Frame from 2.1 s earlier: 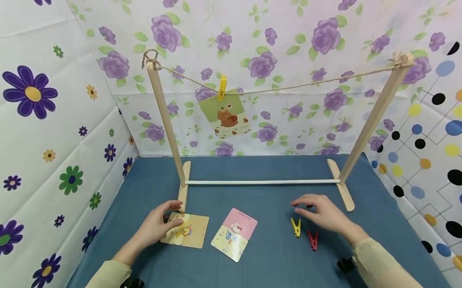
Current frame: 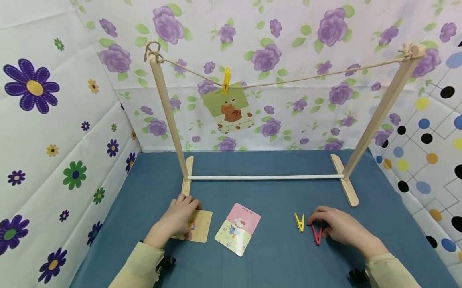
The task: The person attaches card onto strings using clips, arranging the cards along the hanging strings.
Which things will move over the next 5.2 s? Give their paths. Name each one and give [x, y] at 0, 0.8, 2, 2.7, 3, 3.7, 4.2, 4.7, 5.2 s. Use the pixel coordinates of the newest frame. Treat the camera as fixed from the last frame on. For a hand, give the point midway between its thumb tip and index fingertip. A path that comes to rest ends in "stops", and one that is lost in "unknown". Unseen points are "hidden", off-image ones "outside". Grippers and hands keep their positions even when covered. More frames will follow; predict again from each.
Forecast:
tan and yellow lion card: [191, 226] [190, 226] [191, 224] [190, 224] [190, 223] [189, 224] [187, 223] [185, 219] [189, 213]
red clothespin: [317, 234] [317, 234] [318, 235] [317, 234] [317, 234] [315, 232] [314, 230] [315, 229] [312, 223]
left hand: [194, 221] [194, 223] [197, 222] [191, 211] [191, 207] [188, 210] [184, 209] [178, 207] [178, 206]

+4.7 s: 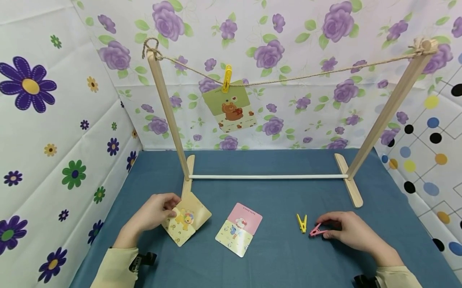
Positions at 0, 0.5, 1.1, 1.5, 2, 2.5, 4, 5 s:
tan and yellow lion card: [186, 218] [189, 213] [192, 203] [195, 199] [199, 196] [203, 192] [225, 185] [246, 171]
red clothespin: [318, 230] [315, 225] [315, 215] [316, 211] [315, 206] [316, 200] [316, 163] [315, 141]
left hand: [178, 207] [179, 205] [181, 200] [182, 198] [187, 195] [192, 191] [211, 184] [231, 170]
right hand: [313, 225] [311, 221] [314, 213] [315, 209] [314, 203] [314, 199] [316, 165] [322, 139]

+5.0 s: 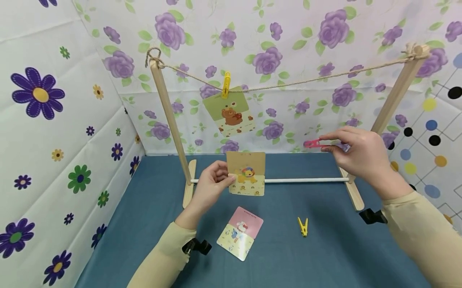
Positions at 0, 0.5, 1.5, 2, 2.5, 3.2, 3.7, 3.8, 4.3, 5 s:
tan and yellow lion card: [246, 174] [253, 160] [265, 140] [272, 131] [275, 120] [279, 118] [279, 121] stops
red clothespin: [313, 144] [317, 129] [313, 119] [310, 112] [304, 100] [292, 79] [289, 86] [288, 87] [286, 90] [285, 95]
left hand: [231, 173] [238, 160] [249, 142] [256, 133] [259, 123] [263, 120] [263, 122] stops
right hand: [319, 142] [323, 127] [322, 114] [316, 108] [310, 94] [298, 75] [292, 82] [290, 82] [289, 86] [289, 89]

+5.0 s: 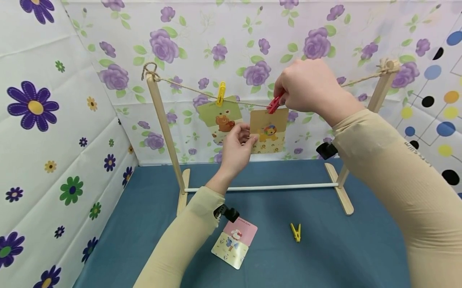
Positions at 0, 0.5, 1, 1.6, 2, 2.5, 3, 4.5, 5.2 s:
left hand: [253, 132] [253, 132] [253, 132] [254, 133] [253, 132] [253, 131] [251, 135] [246, 145] [244, 154]
right hand: [278, 99] [279, 101] [280, 102] [280, 103] [280, 104] [269, 97] [276, 98] [276, 119] [282, 128]

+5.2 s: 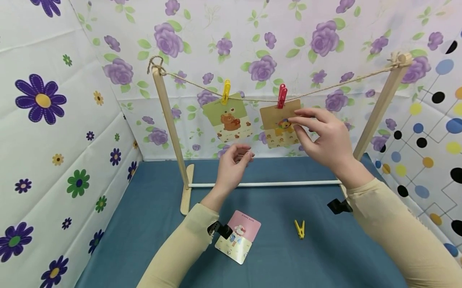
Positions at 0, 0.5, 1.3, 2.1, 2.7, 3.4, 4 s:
left hand: [248, 150] [250, 162] [249, 182] [248, 199] [251, 214] [242, 226] [241, 226]
right hand: [287, 124] [289, 139] [293, 157] [287, 178] [289, 203] [293, 219] [292, 220]

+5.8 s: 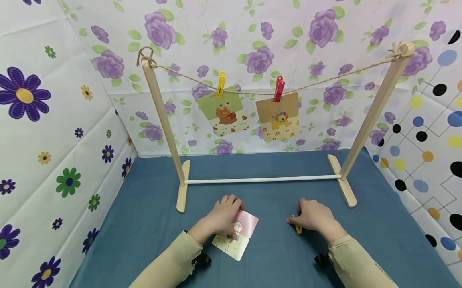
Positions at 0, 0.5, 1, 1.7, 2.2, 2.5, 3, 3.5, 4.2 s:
pink and pale yellow cartoon card: [235, 234] [235, 233] [235, 231] [237, 228] [237, 226] [238, 226] [239, 226] [241, 226] [245, 217]
yellow clothespin: [298, 227] [298, 227] [300, 226] [302, 227] [302, 224] [302, 221] [300, 217] [299, 211] [300, 205]
left hand: [238, 222] [238, 220] [238, 215] [235, 208] [232, 205] [230, 206] [231, 210] [232, 212] [234, 207]
right hand: [290, 216] [290, 216] [290, 216] [291, 217] [291, 215] [290, 212] [289, 209] [291, 205] [295, 202]

